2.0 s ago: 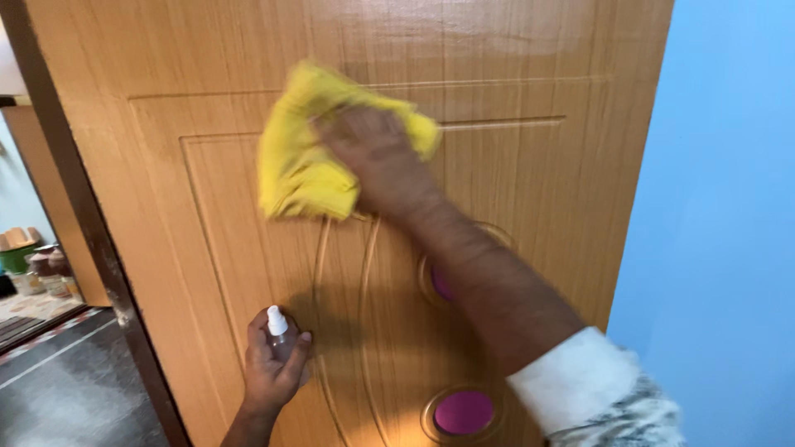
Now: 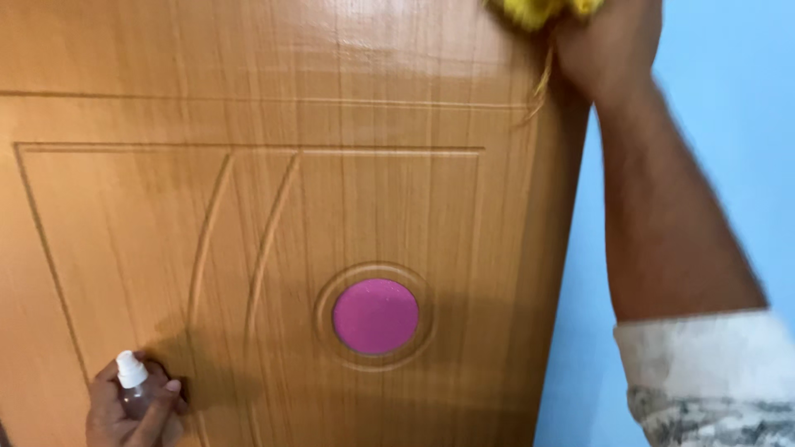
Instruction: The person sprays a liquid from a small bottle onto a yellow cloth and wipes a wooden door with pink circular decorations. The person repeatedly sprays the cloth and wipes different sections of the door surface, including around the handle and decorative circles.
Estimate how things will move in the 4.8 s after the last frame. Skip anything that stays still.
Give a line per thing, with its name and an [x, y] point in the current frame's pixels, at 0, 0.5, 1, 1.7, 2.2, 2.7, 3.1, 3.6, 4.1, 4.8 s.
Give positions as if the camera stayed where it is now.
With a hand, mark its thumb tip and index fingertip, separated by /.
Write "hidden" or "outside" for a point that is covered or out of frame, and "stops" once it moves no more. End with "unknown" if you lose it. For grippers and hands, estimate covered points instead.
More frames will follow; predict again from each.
yellow cloth: [540, 11] [527, 318] [524, 228] [517, 335] [567, 436] outside outside outside outside outside
small clear spray bottle with white nozzle: [142, 392] [154, 392] [297, 416] outside outside outside outside outside outside outside
left hand: [171, 385]/[140, 359] [188, 385]/[149, 360] [325, 415]/[290, 361] outside/[355, 386] outside/[459, 419] outside/[514, 445] outside outside outside outside
right hand: [570, 20]/outside [521, 350]/[553, 300] [527, 263]/[553, 209] [524, 366]/[536, 316] [575, 438]/[550, 396] outside/[557, 414] outside/[559, 420] outside/[560, 432] outside/[561, 437] outside

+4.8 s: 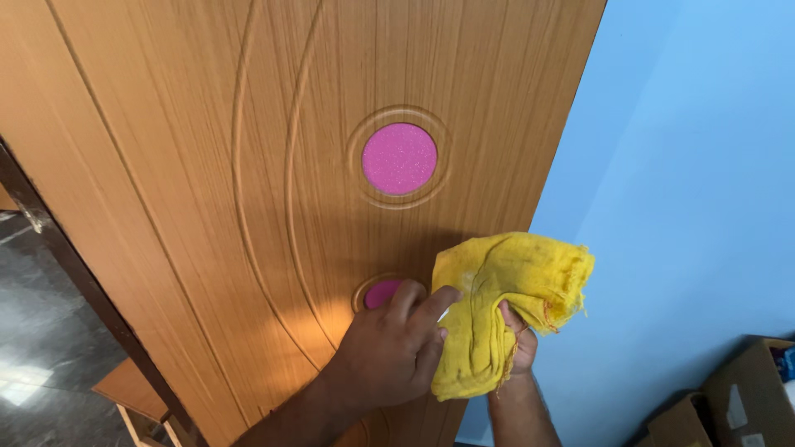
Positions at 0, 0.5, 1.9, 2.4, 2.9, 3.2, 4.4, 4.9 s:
yellow cloth: [499, 296] [584, 245] outside [496, 240] outside [389, 168] hidden hidden
small clear spray bottle with white nozzle: [442, 317] [322, 252] [307, 275] [308, 274] [309, 277] [306, 281] stops
left hand: [442, 337]/[454, 292] [347, 257]/[335, 245] [328, 275]/[319, 264] [329, 274]/[320, 264] [329, 276]/[320, 266] [325, 279]/[318, 269] stops
right hand: [509, 302]/[490, 273] [557, 243]/[569, 225] outside [484, 259]/[511, 219] [535, 35]/[559, 5] [406, 198]/[396, 146] unknown

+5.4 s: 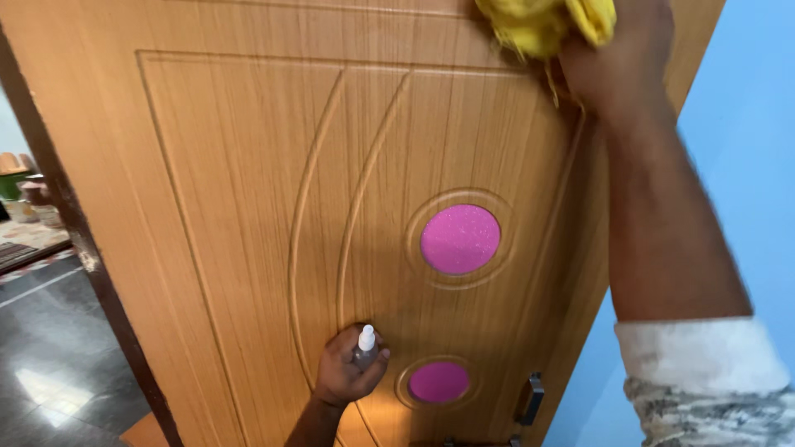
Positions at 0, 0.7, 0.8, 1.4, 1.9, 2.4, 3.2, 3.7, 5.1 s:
yellow cloth: [543, 20] [304, 79] [324, 79] [591, 67] [285, 43] [3, 44] [558, 86] [382, 139] [520, 81]
small clear spray bottle with white nozzle: [364, 351] [362, 348] [360, 346] [359, 350] [359, 349] [329, 347] [283, 345] [240, 331] [237, 338]
left hand: [383, 350]/[375, 340] [380, 347]/[371, 337] [379, 347]/[370, 337] [377, 350]/[369, 342] [380, 348]/[365, 343] [373, 355]/[365, 316] [308, 342]/[300, 336] [257, 322]/[249, 314] [255, 328]/[249, 320]
right hand: [589, 50]/[584, 4] [298, 112]/[307, 55] [322, 108]/[327, 48] [563, 90]/[600, 61] [262, 62]/outside [34, 103]/outside [546, 119]/[555, 86] [370, 177]/[397, 129] [544, 114]/[547, 74]

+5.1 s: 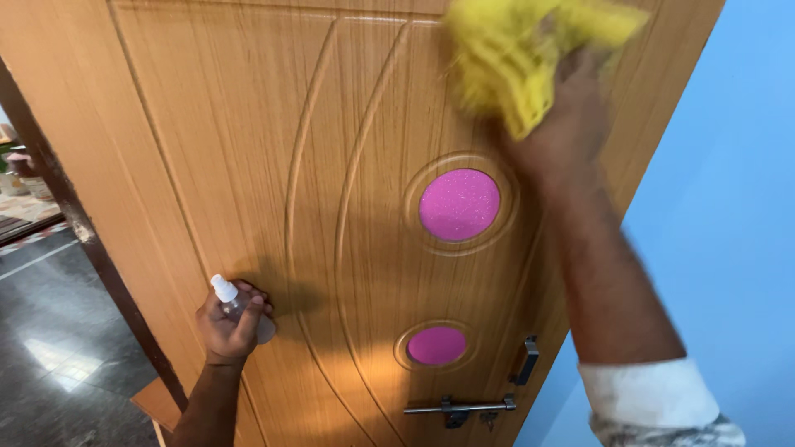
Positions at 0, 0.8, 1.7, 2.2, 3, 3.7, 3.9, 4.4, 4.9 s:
yellow cloth: [524, 52] [482, 47] [310, 237] [316, 14] [305, 185] outside [53, 37] [381, 5] [390, 232]
small clear spray bottle with white nozzle: [238, 307] [234, 307] [237, 308] [239, 307] [235, 313] [234, 315] [235, 315] [238, 316] [220, 359]
left hand: [255, 298]/[250, 290] [251, 300]/[246, 291] [259, 299]/[250, 290] [260, 302]/[251, 290] [258, 306]/[250, 294] [256, 310]/[247, 301] [257, 310]/[247, 301] [257, 311]/[244, 296] [227, 334]/[231, 274]
right hand: [547, 87]/[552, 46] [491, 74]/[503, 14] [300, 258]/[332, 214] [300, 61]/[350, 7] [305, 220]/[332, 191] [274, 27]/[315, 15] [99, 75]/[89, 16] [373, 30]/outside [384, 240]/[387, 208]

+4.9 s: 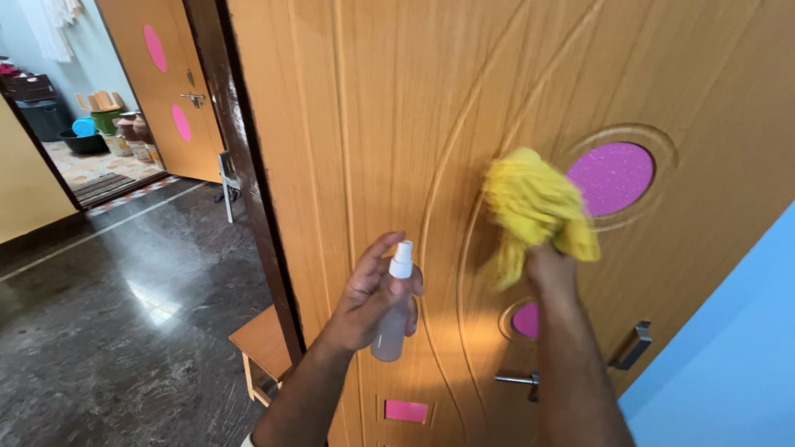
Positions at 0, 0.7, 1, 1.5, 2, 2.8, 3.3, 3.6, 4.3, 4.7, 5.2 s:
yellow cloth: [537, 211] [548, 299] [544, 298] [543, 298] [506, 297] [361, 137] outside [315, 77] [317, 47] [334, 204] outside
small clear spray bottle with white nozzle: [394, 308] [476, 302] [484, 307] [467, 317] [452, 326] [382, 281] [378, 283] [375, 285] [374, 287] stops
left hand: [403, 286]/[401, 234] [492, 318]/[488, 268] [495, 326]/[493, 279] [474, 337]/[477, 297] [459, 341]/[455, 292] [401, 284]/[391, 275] [395, 288]/[389, 276] [394, 291]/[389, 276] [391, 294]/[386, 277] [391, 298]/[386, 287] [393, 299]/[389, 284]
right hand: [530, 218]/[535, 187] [553, 295]/[526, 260] [558, 295]/[527, 259] [554, 294]/[528, 259] [512, 286]/[509, 253] [367, 158]/[352, 122] outside [317, 127]/[313, 65] [340, 65]/[302, 5] [329, 215]/[310, 175] outside

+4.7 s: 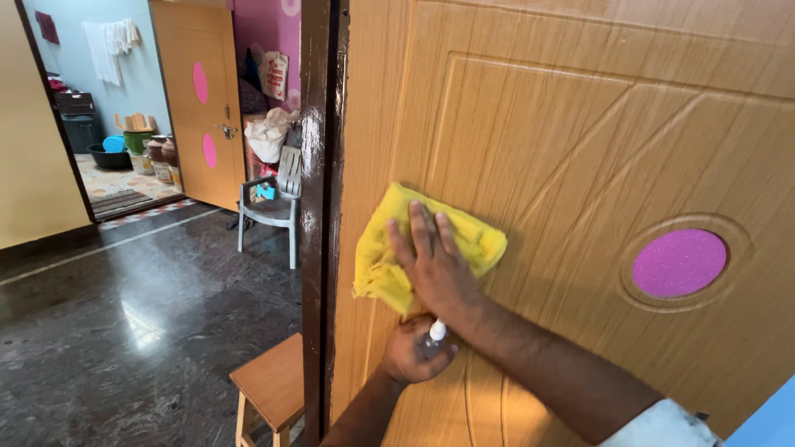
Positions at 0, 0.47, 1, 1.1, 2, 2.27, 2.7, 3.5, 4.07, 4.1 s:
yellow cloth: [412, 246] [449, 0] outside outside outside outside [372, 193] [358, 261] [434, 79] [437, 90]
left hand: [450, 351]/[445, 338] [452, 352]/[448, 336] [443, 346]/[436, 329] [442, 345]/[436, 328] [441, 338]/[437, 323] [441, 339]/[437, 324] [442, 344]/[439, 328] [440, 349]/[436, 331] [440, 357]/[437, 339] [441, 358]/[437, 339]
right hand: [404, 256]/[395, 215] [428, 45]/outside outside outside outside [424, 25]/outside [374, 210]/[362, 193] [373, 264]/[353, 253] [415, 110]/[434, 49] [413, 129]/[432, 67]

